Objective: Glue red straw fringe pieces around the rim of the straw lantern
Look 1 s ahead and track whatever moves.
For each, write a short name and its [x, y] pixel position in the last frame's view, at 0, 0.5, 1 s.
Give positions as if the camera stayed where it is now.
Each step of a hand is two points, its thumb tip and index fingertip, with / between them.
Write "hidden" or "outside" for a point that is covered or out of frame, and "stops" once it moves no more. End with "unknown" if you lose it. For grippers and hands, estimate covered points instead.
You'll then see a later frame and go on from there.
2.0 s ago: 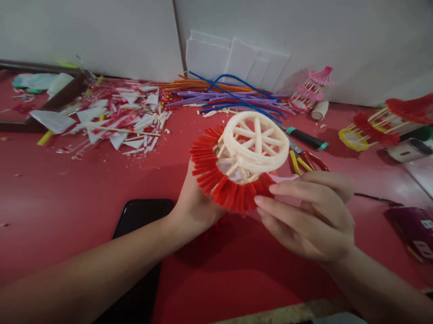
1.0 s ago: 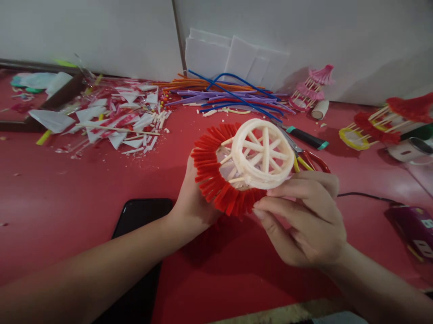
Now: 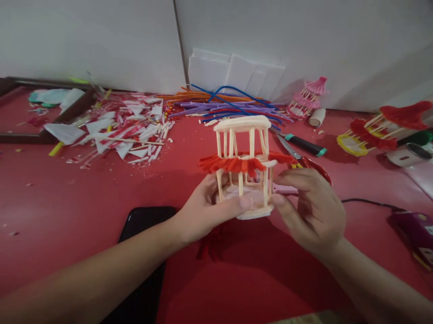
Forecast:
left hand: [258, 204]/[263, 179] [242, 189]/[253, 175] [221, 164]/[237, 184]
right hand: [274, 197]/[276, 185] [277, 200]/[275, 180] [280, 193]/[275, 167]

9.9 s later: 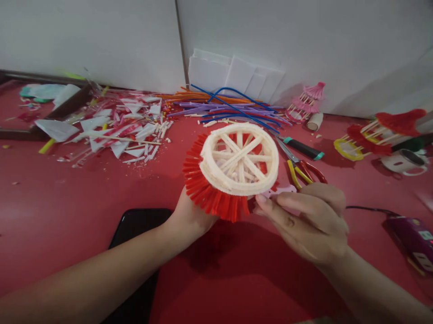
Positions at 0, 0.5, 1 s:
right hand: [261, 200]/[264, 209] [262, 203]/[260, 209] [239, 235]/[227, 230]

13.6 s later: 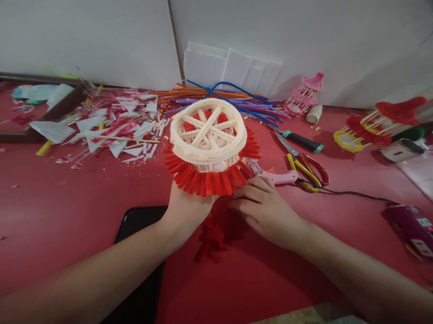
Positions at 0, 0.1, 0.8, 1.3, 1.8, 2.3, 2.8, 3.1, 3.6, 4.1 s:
cream straw lantern with red fringe: [219, 156] [221, 157] [232, 163] [234, 165] [238, 166] [239, 167] [238, 167] [239, 167] stops
short red fringe piece: hidden hidden [273, 181] [273, 183] [275, 185] [274, 186] [273, 189] [272, 190] [276, 191] [272, 193]
right hand: [239, 207]/[230, 209] [243, 205]/[235, 209] [283, 195]/[280, 191] [273, 193]/[280, 190] [279, 191]/[279, 194] [279, 193]/[281, 198] [277, 198]/[278, 188] [274, 196]/[275, 189] [277, 198]/[278, 192] [277, 196]/[278, 199]

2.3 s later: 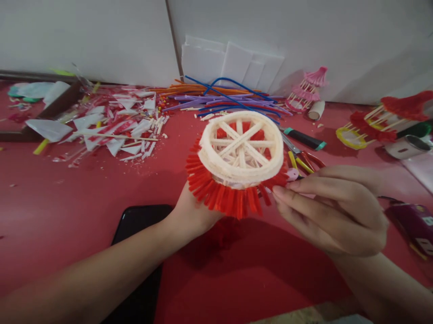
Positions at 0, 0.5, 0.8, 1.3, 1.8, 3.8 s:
left hand: [245, 194]/[254, 165] [248, 196]/[256, 168] [250, 195]/[256, 167] [250, 188]/[253, 162] [254, 193]/[257, 163] unknown
right hand: [279, 191]/[280, 197] [277, 196]/[277, 187] [274, 195]/[275, 188] [276, 197]/[277, 190] [277, 194]/[278, 197] [239, 223]/[224, 217]

